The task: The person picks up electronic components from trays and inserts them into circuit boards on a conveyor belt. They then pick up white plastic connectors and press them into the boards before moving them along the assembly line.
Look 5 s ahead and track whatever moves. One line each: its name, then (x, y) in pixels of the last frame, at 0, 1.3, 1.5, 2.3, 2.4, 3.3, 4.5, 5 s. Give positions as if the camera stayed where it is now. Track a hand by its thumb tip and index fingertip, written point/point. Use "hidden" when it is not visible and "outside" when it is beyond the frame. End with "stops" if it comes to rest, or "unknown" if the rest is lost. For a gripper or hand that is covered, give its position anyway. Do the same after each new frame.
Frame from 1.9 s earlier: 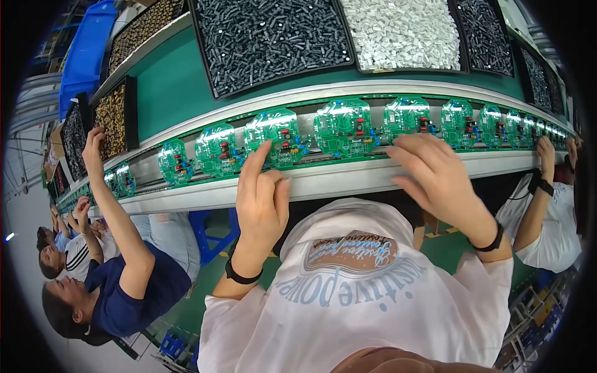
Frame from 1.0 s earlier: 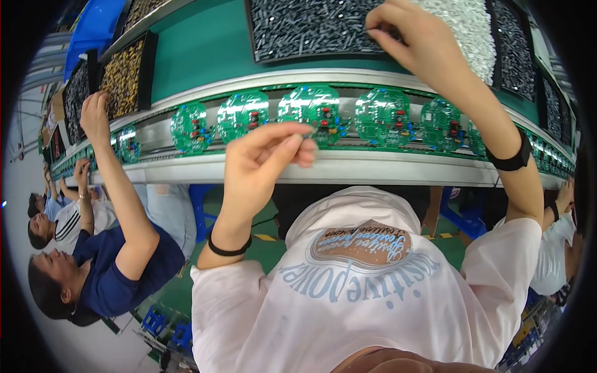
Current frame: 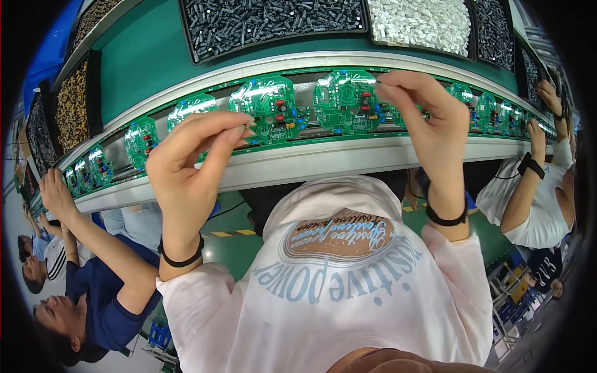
small black capacitor: (248, 125) (269, 81) (262, 84) hidden hidden hidden hidden hidden
small black capacitor: (378, 83) (347, 78) hidden hidden hidden hidden hidden hidden
left hand: (235, 131)/(241, 116) (259, 83)/(261, 77) (256, 85)/(254, 80) (262, 82)/(258, 79) (261, 80)/(256, 74) outside (254, 138)/(255, 130) (261, 141)/(260, 135)
right hand: (391, 87)/(385, 77) (356, 82)/(355, 71) (387, 95)/(384, 81) outside outside outside (409, 118)/(405, 107) (413, 117)/(408, 105)

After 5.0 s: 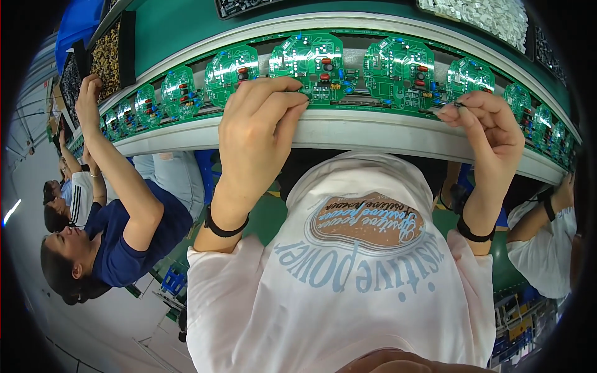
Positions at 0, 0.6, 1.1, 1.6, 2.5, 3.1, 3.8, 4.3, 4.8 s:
small black capacitor: (458, 105) (445, 106) (404, 107) (399, 107) hidden hidden hidden hidden hidden
white plastic connector: hidden hidden hidden hidden hidden hidden (355, 12) (277, 61) (261, 57)
white plastic connector: hidden hidden hidden hidden hidden hidden (469, 107) (443, 86) (438, 80)
left hand: (299, 106)/(298, 99) (295, 106)/(295, 99) (297, 109)/(298, 100) outside unknown
right hand: (463, 112)/(461, 98) (450, 112)/(446, 100) (414, 113)/(412, 102) (409, 114)/(406, 103) (477, 5)/outside outside (470, 104)/(453, 89) (449, 85)/(429, 69) (446, 84)/(431, 70)

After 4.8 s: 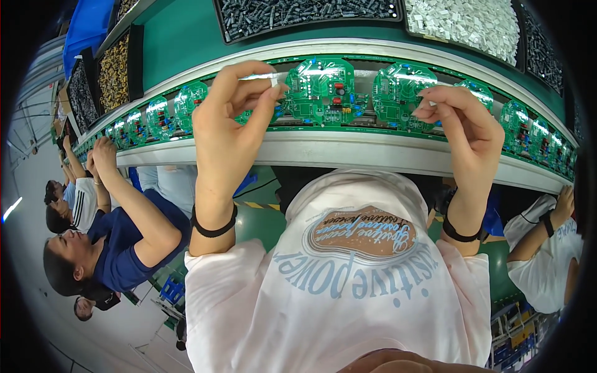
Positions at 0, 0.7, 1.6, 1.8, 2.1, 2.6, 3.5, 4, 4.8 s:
white plastic connector: (274, 80) (294, 86) (306, 84) (308, 85) (305, 84) (297, 89) hidden hidden hidden
white plastic connector: (432, 104) (444, 100) (395, 90) (396, 90) (395, 89) (470, 102) stops
small black capacitor: hidden hidden hidden hidden hidden hidden hidden (539, 90) (432, 95)
left hand: (272, 88)/(277, 78) (289, 94)/(288, 83) (297, 92)/(298, 84) (300, 92)/(300, 85) (298, 91)/(298, 84) (287, 95)/(290, 88) (444, 35)/(460, 30) (524, 33)/(517, 29) (462, 37)/(462, 27)
right hand: (439, 105)/(426, 93) (446, 109)/(439, 89) (399, 93)/(400, 84) (401, 95)/(401, 86) (400, 92)/(397, 80) (487, 112)/(487, 96) (529, 36)/(530, 33) (546, 100)/(540, 85) (439, 101)/(440, 93)

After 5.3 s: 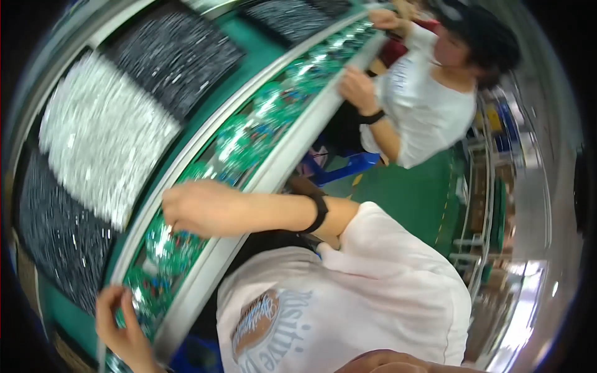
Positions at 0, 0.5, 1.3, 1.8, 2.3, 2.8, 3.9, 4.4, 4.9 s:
small black capacitor: hidden hidden (183, 219) (183, 221) (186, 220) (185, 217) (191, 212) (189, 212) (187, 206)
small black capacitor: hidden hidden (149, 293) (146, 291) (150, 286) (147, 288) (146, 267) (154, 269) (157, 264)
left hand: (120, 289)/(116, 283) (145, 288)/(141, 283) (148, 301)/(143, 287) (142, 299)/(137, 284) (147, 296)/(146, 282) (142, 296)/(139, 282) (140, 281)/(138, 270) (150, 272)/(147, 266) (152, 269)/(150, 264)
right hand: (181, 225)/(180, 222) (189, 222)/(189, 217) (188, 215)/(183, 212) (190, 214)/(181, 214) (191, 216)/(184, 214) (192, 210)/(182, 209) (197, 208)/(190, 206) (196, 208)/(187, 204) (196, 203)/(185, 201)

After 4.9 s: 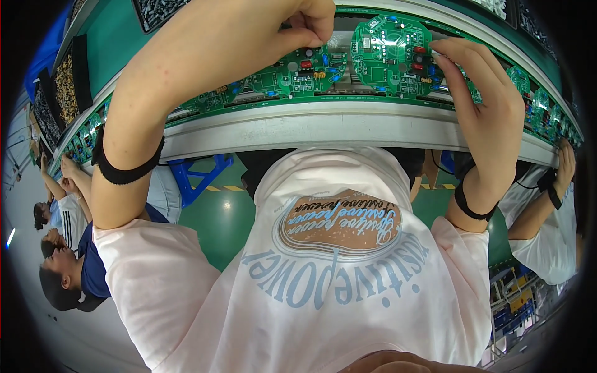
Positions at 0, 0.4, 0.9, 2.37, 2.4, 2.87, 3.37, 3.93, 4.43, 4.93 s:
small black capacitor: (324, 45) (328, 50) (336, 45) (344, 46) (344, 46) (357, 46) hidden hidden hidden hidden
left hand: (310, 42)/(313, 35) (310, 47)/(314, 40) (322, 43)/(326, 36) (331, 45)/(333, 37) (331, 45)/(332, 38) (344, 42)/(343, 37) (352, 43)/(346, 40) (338, 52)/(340, 42) (345, 61)/(346, 52) unknown
right hand: (443, 62)/(440, 46) (452, 76)/(455, 65) (477, 97)/(476, 80) (480, 99)/(480, 81) (480, 100)/(480, 81) (482, 99)/(481, 80) (482, 99)/(487, 84) (480, 94)/(489, 85) (486, 102)/(490, 85) (476, 92)/(475, 78)

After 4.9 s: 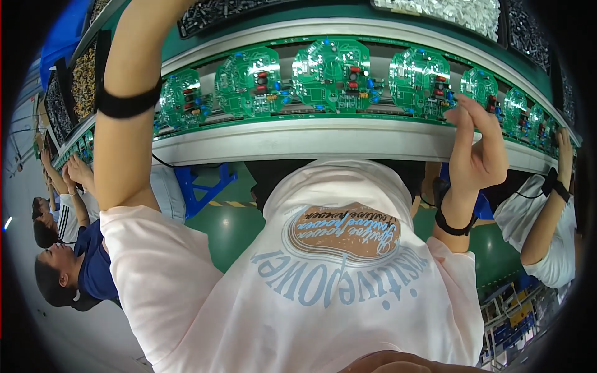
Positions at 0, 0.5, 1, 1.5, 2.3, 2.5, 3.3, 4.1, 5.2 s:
small black capacitor: hidden hidden outside (270, 48) (246, 60) (242, 66) (234, 74) (251, 70) (251, 75)
small black capacitor: hidden hidden hidden (391, 10) (311, 54) (311, 56) hidden hidden hidden
left hand: outside outside (236, 4)/outside (254, 54)/(265, 45) (232, 67)/(244, 53) (225, 76)/(238, 61) (223, 72)/(230, 67) (242, 63)/(245, 61) (236, 79)/(251, 66)
right hand: (466, 107)/(464, 95) outside outside (410, 18)/(400, 2) (324, 56)/(319, 48) (323, 55)/(318, 49) (310, 75)/(303, 60) (307, 69)/(303, 57) outside

